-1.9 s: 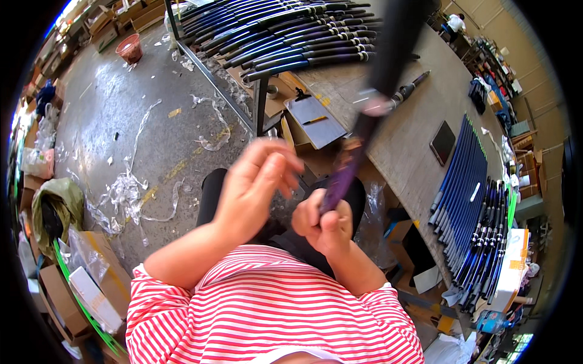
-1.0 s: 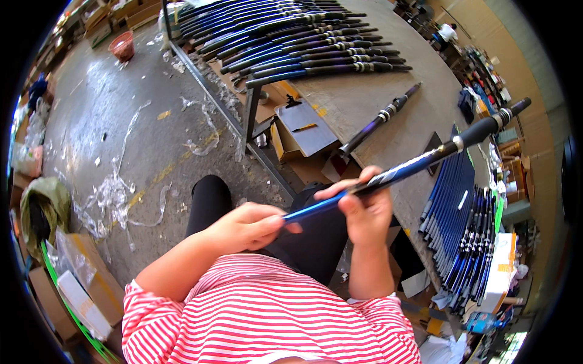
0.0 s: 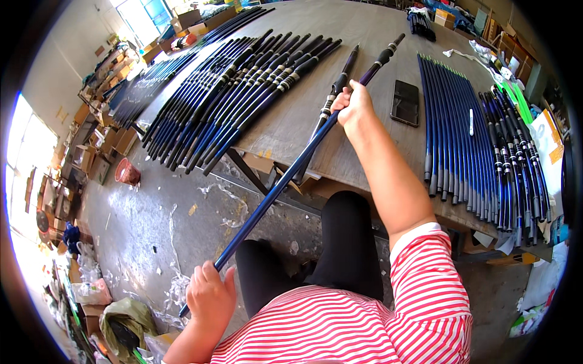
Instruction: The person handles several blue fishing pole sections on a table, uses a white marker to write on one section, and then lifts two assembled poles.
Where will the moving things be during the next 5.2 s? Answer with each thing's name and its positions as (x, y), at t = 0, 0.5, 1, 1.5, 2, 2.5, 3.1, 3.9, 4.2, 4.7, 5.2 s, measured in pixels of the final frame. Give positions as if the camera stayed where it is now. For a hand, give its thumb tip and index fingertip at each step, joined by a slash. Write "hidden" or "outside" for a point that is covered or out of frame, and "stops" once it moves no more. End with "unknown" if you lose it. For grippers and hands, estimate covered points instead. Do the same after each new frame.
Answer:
blue and black telescopic fishing pole with printed graphics: (305, 155) (305, 164) (299, 185) (259, 145) (257, 152) (322, 154) (287, 187) (274, 196) (274, 196) (274, 196) (282, 187)
white marker pen: (471, 122) (471, 122) (471, 122) (471, 122) (471, 122) (471, 122) (470, 120) (320, 224) (331, 222) (335, 143) (338, 147)
small white marker cap: hidden hidden hidden hidden hidden hidden hidden (297, 240) (308, 247) (301, 250) (271, 238)
left hand: (229, 275)/(210, 266) (231, 301)/(222, 299) (231, 306)/(224, 324) (145, 278)/(141, 273) (144, 286)/(134, 279) (235, 286)/(230, 269) (219, 287)/(215, 270) (307, 248)/(298, 234) (317, 251)/(309, 255) (300, 256)/(296, 267) (271, 245)/(260, 244)
right hand: (353, 83)/(348, 92) (346, 79)/(346, 92) (345, 77)/(346, 92) (296, 99)/(296, 108) (300, 98)/(299, 111) (346, 102)/(361, 106) (467, 123)/(476, 124) (325, 220)/(322, 218) (314, 225)/(317, 233) (333, 139)/(332, 136) (333, 149)/(334, 145)

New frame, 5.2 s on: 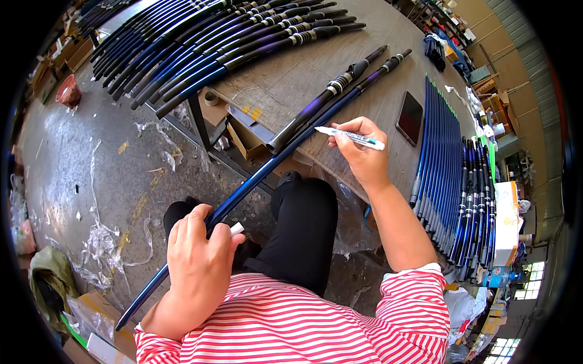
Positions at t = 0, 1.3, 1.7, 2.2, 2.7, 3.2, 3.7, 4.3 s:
white marker pen: (351, 137) (353, 141) (352, 142) (354, 143) (356, 144) (357, 147) (351, 152) (356, 150)

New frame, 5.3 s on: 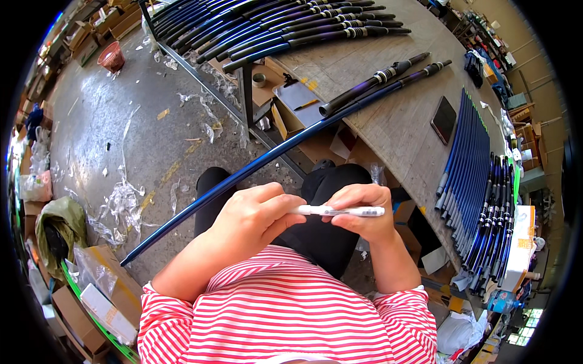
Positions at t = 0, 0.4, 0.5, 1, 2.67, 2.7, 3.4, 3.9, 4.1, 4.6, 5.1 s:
blue and black telescopic fishing pole with printed graphics: (287, 146) (287, 146) (287, 146) (287, 146) (373, 119) (373, 124) (422, 146) (416, 147) (399, 136) (403, 99) (286, 169)
white marker pen: (342, 211) (328, 210) (326, 215) (344, 156) hidden hidden hidden (425, 130) stops
small white marker cap: (299, 209) (294, 210) (297, 214) (314, 139) hidden hidden hidden (422, 112) stops
left hand: (299, 220)/(299, 206) (295, 221)/(294, 209) (293, 222)/(293, 209) (274, 221)/(267, 181) (158, 255)/(152, 243) (161, 257)/(154, 244) (182, 249)/(174, 255) (190, 253)/(183, 256) (213, 237)/(206, 257) (225, 191)/(234, 221) (120, 215)/(125, 238)
right hand: (332, 221)/(333, 207) (337, 225)/(339, 201) (333, 223)/(337, 203) (373, 175)/(375, 166) (421, 79)/(416, 79) (423, 81)/(417, 81) (513, 110)/(507, 118) (499, 97)/(489, 101) (494, 106)/(477, 124) (332, 183)/(336, 109) (393, 144)/(368, 122)

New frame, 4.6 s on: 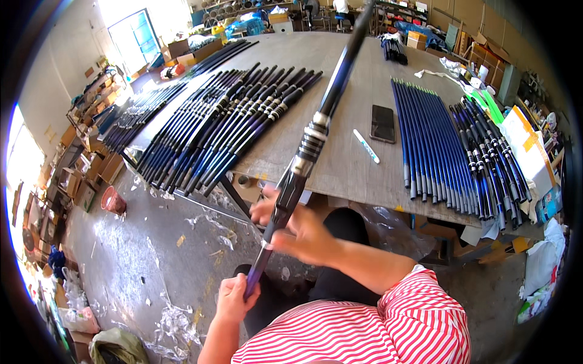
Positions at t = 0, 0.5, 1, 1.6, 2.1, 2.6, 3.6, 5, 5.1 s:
blue and black telescopic fishing pole with printed graphics: (308, 153) (273, 242) (223, 267) (207, 297) (207, 299) (211, 299) (217, 298) (259, 198) (287, 181)
left hand: (236, 274)/(254, 293) (172, 320)/(182, 337) (149, 318)/(152, 286) (245, 280)/(248, 275) (242, 286)/(247, 282) (221, 294)/(228, 290) (226, 298)/(231, 295) (295, 243)/(283, 249) (299, 244)/(285, 243)
right hand: (278, 238)/(267, 192) (326, 184)/(305, 180) (288, 230)/(273, 246) (296, 271)/(279, 247) (285, 271)/(283, 268) (298, 268)/(295, 265) (302, 275)/(296, 261) (286, 234)/(265, 239) (289, 232)/(267, 238)

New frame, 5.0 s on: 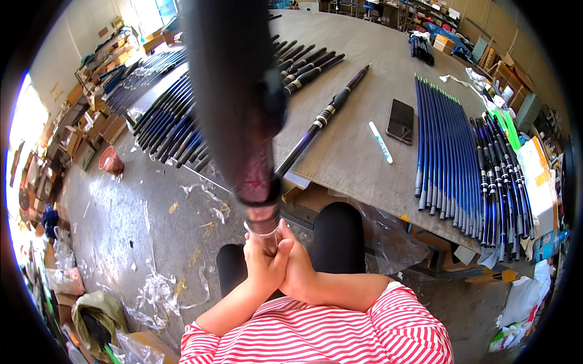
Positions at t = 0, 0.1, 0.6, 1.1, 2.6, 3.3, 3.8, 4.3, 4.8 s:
blue and black telescopic fishing pole with printed graphics: (257, 182) (291, 168) (349, 121) (345, 114) (289, 190) (288, 198) (283, 205) (139, 163) (78, 192)
black and purple telescopic fishing pole: (322, 118) (322, 118) (322, 118) (327, 112) (276, 181) (289, 187) (289, 197) (154, 162) (85, 189)
left hand: (288, 237)/(274, 242) (292, 239)/(278, 235) (289, 201)/(275, 195) (301, 170)/(292, 160) (195, 256)/(205, 258) (217, 258)/(230, 261) (217, 254)/(222, 263) (127, 274)/(129, 282) (67, 268)/(70, 273)
right hand: (280, 224)/(257, 226) (284, 223)/(260, 225) (333, 174)/(334, 172) (342, 170)/(348, 172) (344, 168)/(351, 172) (312, 174)/(292, 174) (260, 190)/(262, 184) (92, 126)/(113, 133) (93, 103)/(98, 113)

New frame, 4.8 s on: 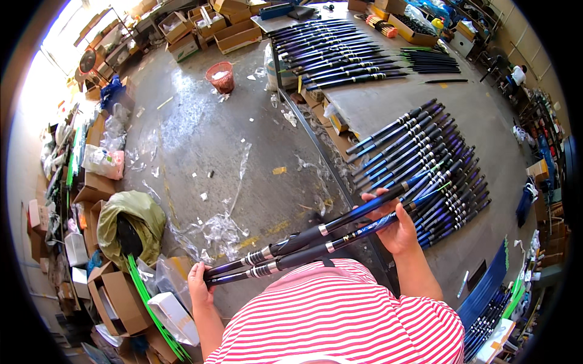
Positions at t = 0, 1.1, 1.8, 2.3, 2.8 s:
blue and black telescopic fishing pole with printed graphics: (314, 252) (199, 77) (221, 35) (269, 1) (299, 17)
black and purple telescopic fishing pole: (310, 237) (199, 71) (224, 30) outside (303, 17)
left hand: (199, 261)/(204, 269) (172, 80)/(175, 79) (202, 31)/(205, 30) outside (291, 25)/(296, 23)
right hand: (400, 203)/(381, 189) (235, 60)/(235, 60) (284, 34)/(275, 37) (289, 37)/(284, 38) (271, 40)/(267, 41)

